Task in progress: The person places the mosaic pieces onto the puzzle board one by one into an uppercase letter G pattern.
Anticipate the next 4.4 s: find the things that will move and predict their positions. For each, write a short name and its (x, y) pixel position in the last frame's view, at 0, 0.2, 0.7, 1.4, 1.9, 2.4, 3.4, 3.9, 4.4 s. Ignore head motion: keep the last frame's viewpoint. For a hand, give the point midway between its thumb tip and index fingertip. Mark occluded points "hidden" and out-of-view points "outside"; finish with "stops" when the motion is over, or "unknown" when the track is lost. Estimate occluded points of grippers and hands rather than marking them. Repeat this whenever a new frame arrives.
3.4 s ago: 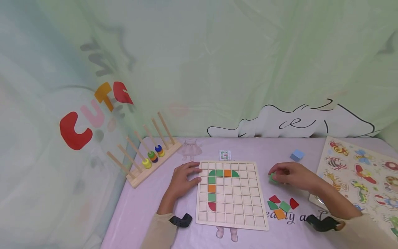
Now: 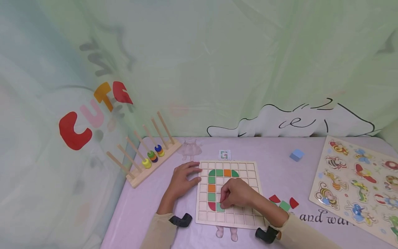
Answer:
orange square tile: (280, 214) (280, 214) (280, 214) (280, 214) (280, 214) (279, 211) (275, 197) stops
dark green quarter-circle tile: (273, 205) (273, 205) (273, 205) (273, 205) (273, 205) (271, 203) (265, 188) stops
red quarter-circle tile: (274, 199) (274, 199) (274, 199) (274, 199) (275, 199) (276, 199) (280, 190) stops
right hand: (230, 205) (230, 205) (231, 204) (250, 196) (272, 201) (279, 203) (282, 196) (284, 195) (282, 192)

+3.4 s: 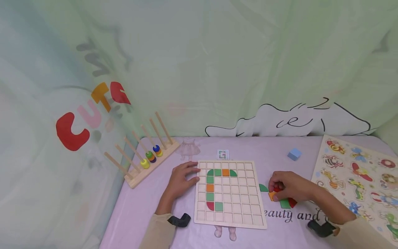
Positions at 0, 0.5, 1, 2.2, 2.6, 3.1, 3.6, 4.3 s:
orange square tile: (273, 196) (274, 196) (273, 193) (233, 201) (228, 205) stops
right hand: (280, 195) (282, 194) (280, 191) (243, 198) (237, 201) stops

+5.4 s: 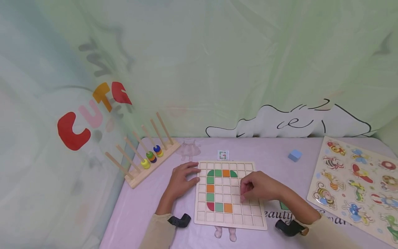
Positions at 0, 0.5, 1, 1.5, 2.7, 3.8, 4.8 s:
dark green quarter-circle tile: hidden hidden (263, 188) (263, 188) (262, 192) (260, 186) (238, 204)
right hand: (250, 196) (267, 192) (270, 189) (271, 189) (271, 190) (267, 185) (247, 200)

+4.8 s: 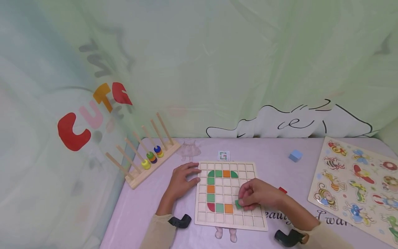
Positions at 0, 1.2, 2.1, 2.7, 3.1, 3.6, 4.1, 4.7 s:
right hand: (248, 201) (247, 205) (247, 205) (257, 199) (277, 196) (290, 200) (290, 202) (289, 203)

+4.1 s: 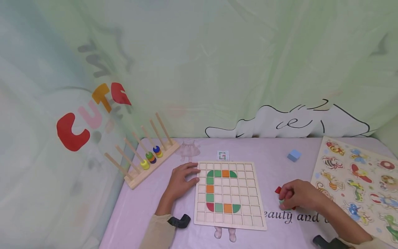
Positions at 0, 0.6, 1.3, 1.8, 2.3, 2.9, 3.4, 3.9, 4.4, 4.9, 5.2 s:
light green square tile: (282, 203) (281, 207) (280, 208) (278, 206) (278, 205) (277, 205) (263, 198) (247, 194) (238, 196) (235, 199) (235, 199)
right hand: (289, 202) (287, 203) (286, 203) (286, 205) (285, 205) (285, 202) (270, 193) (255, 192) (246, 193) (244, 195) (244, 197)

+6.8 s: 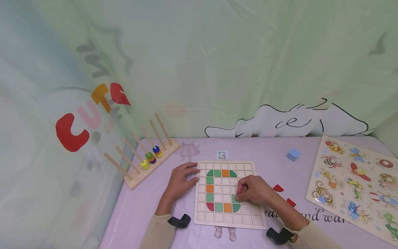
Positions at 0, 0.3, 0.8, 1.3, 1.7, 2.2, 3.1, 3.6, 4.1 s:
red quarter-circle tile: (279, 188) (279, 188) (279, 188) (278, 187) (277, 187) (277, 186) (277, 186) (270, 182) (256, 181)
right hand: (246, 197) (250, 193) (273, 183) (282, 184) (283, 187) (284, 187) (285, 188) (275, 183) (261, 182)

